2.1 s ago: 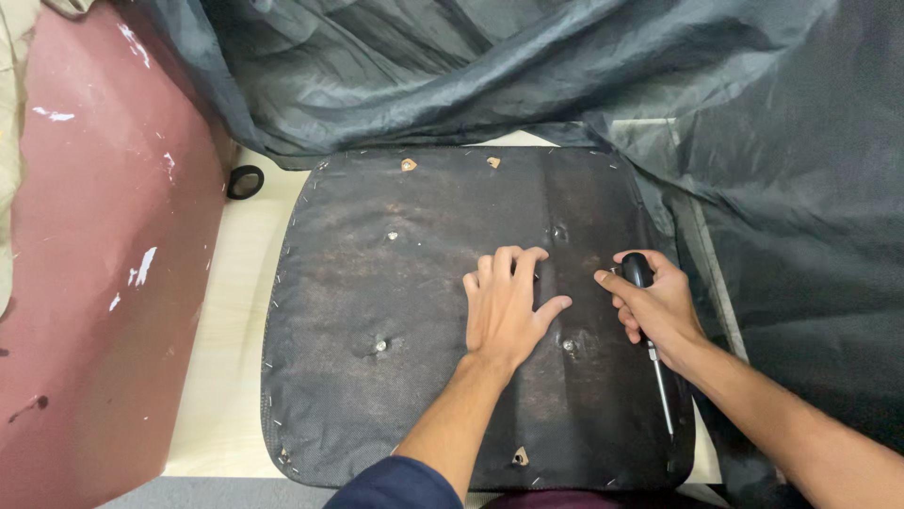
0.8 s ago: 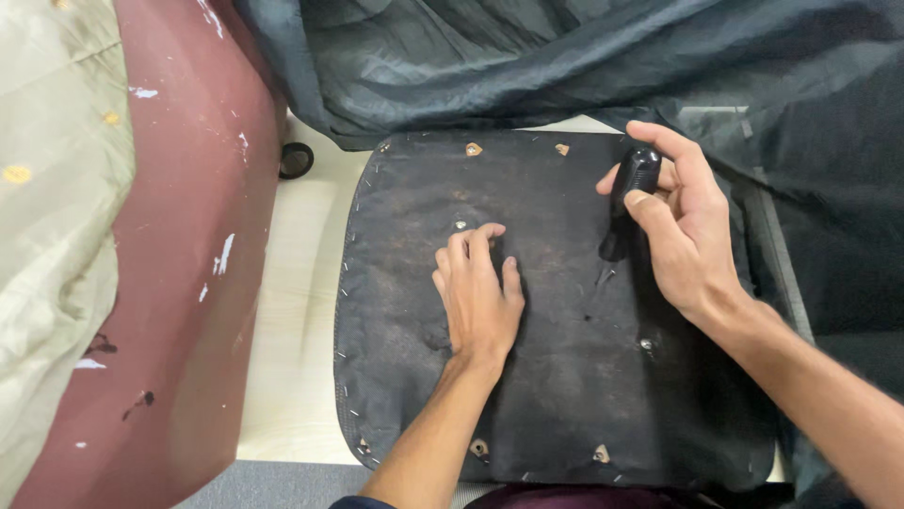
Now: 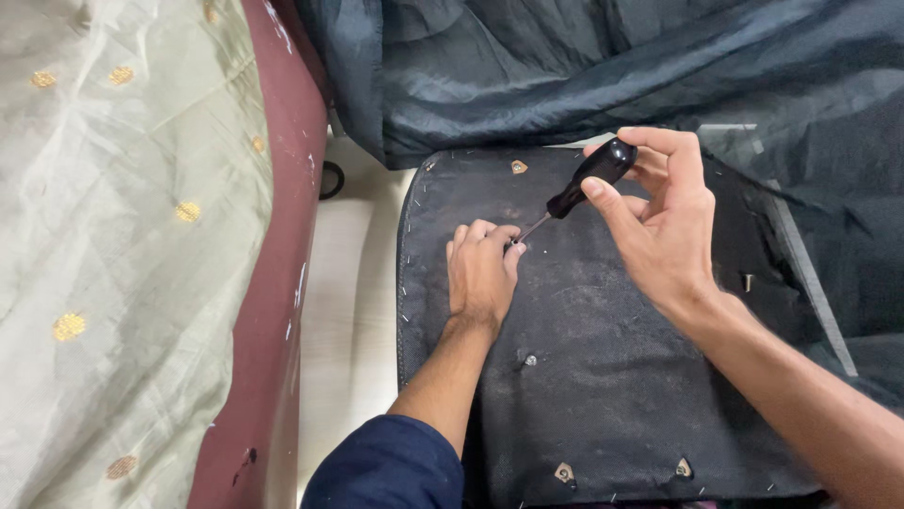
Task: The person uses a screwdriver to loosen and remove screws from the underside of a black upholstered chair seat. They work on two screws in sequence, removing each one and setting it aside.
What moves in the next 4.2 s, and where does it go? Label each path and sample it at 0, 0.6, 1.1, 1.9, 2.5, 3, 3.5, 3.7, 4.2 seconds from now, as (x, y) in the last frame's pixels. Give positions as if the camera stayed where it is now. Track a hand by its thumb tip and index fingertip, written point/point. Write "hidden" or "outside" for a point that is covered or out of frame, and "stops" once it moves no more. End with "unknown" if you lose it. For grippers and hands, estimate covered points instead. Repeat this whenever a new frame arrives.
black-handled screwdriver: (571, 197) (561, 195) (560, 192) (561, 185) (554, 188) stops
right hand: (591, 182)/(624, 133) (579, 181)/(604, 132) (580, 179)/(601, 132) (575, 171)/(593, 121) (561, 174)/(573, 133) (566, 168)/(584, 134) (565, 179)/(575, 139) (571, 178)/(578, 140) (574, 160)/(582, 129)

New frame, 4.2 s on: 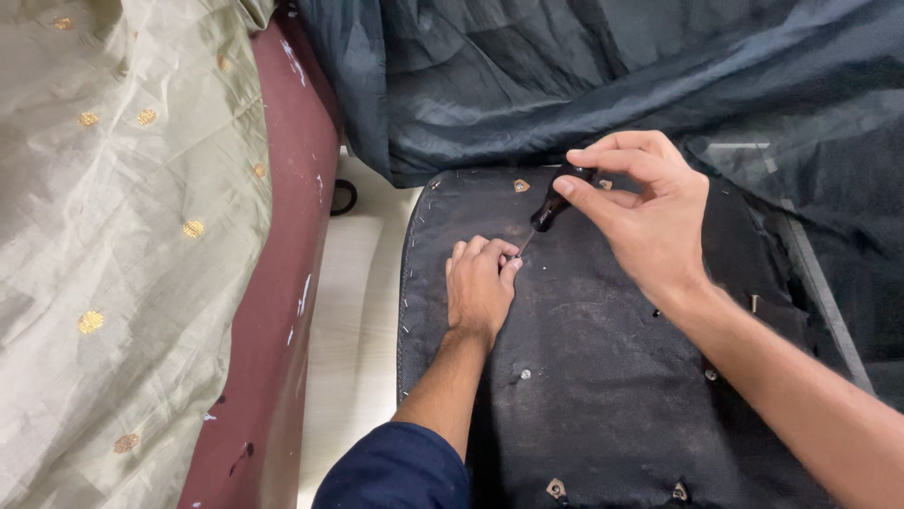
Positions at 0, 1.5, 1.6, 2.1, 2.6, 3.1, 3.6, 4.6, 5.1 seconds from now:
right hand: (565, 180)/(571, 150) (549, 196)/(552, 152) (549, 195)/(552, 151) (549, 202)/(549, 161) (562, 193)/(553, 143) (556, 186)/(549, 143) (562, 189)/(576, 154) (551, 194)/(563, 165) (546, 195)/(552, 174)

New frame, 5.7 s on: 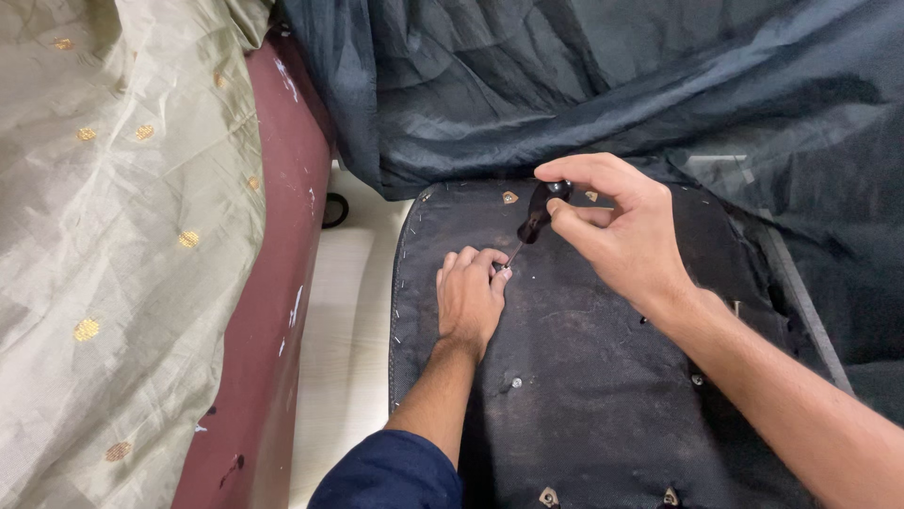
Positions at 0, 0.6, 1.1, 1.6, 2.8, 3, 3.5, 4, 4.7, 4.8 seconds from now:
right hand: (555, 202)/(543, 169) (553, 201)/(546, 156) (563, 204)/(556, 159) (545, 203)/(550, 173) (550, 202)/(545, 160) (539, 206)/(539, 168) (535, 211)/(532, 170) (552, 204)/(535, 163) (556, 205)/(555, 142) (561, 201)/(569, 147)

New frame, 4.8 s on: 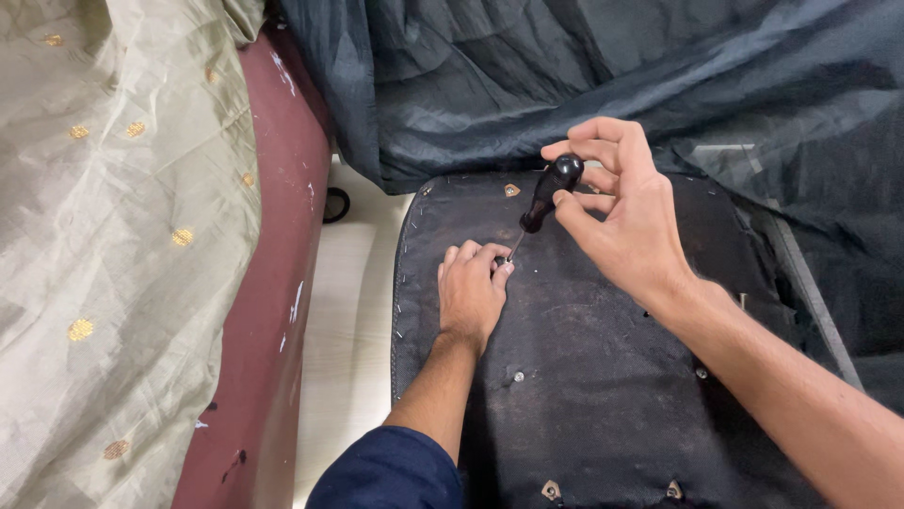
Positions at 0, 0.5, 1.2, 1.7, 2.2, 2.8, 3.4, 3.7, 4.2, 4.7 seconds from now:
right hand: (562, 193)/(569, 137) (554, 189)/(561, 157) (539, 195)/(537, 154) (549, 196)/(552, 162) (552, 195)/(550, 151) (555, 194)/(549, 156) (571, 191)/(560, 140) (549, 192)/(551, 153) (563, 190)/(558, 135) (558, 187)/(569, 166)

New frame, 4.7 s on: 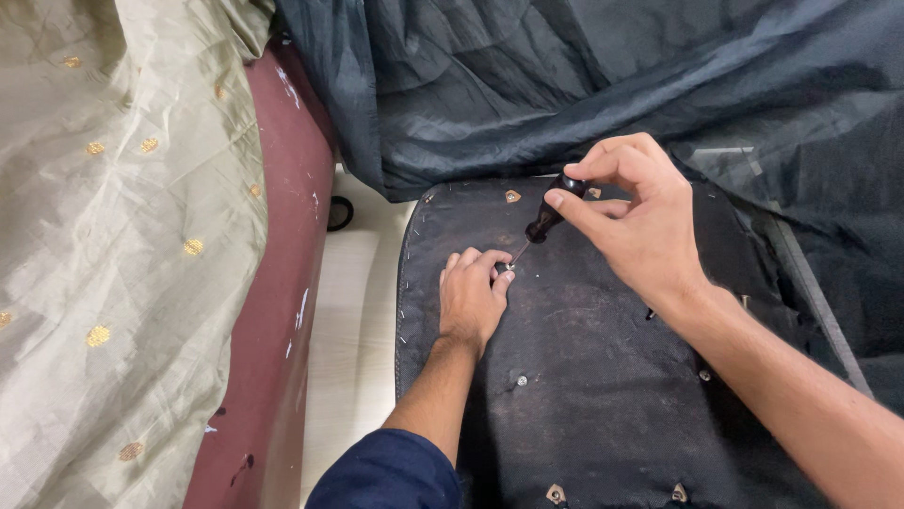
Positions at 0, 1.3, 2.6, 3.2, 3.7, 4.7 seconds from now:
right hand: (557, 194)/(568, 173) (568, 196)/(558, 154) (555, 195)/(554, 160) (547, 201)/(547, 164) (560, 194)/(556, 141) (550, 204)/(544, 160)

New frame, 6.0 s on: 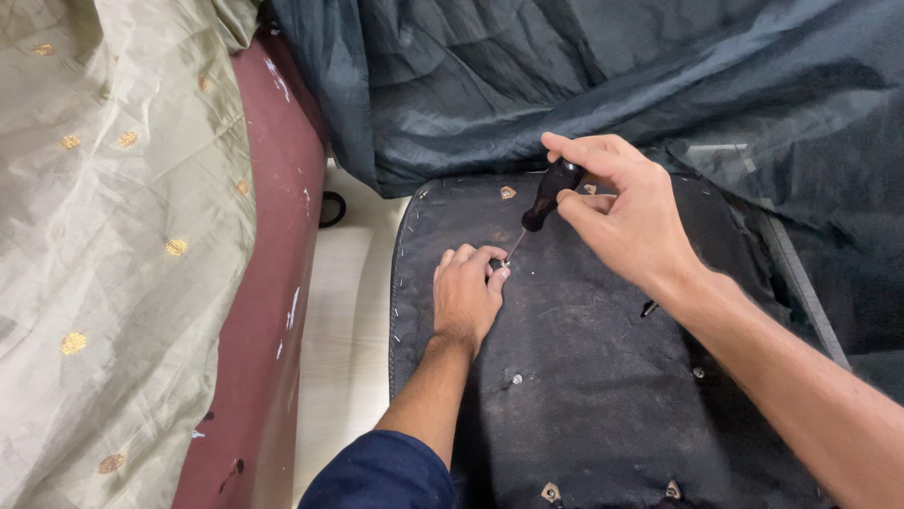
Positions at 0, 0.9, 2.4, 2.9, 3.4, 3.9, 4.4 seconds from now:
right hand: (565, 193)/(545, 135) (567, 190)/(571, 143) (552, 183)/(558, 162) (560, 189)/(556, 143) (564, 190)/(549, 142) (552, 192)/(555, 158) (562, 193)/(552, 155)

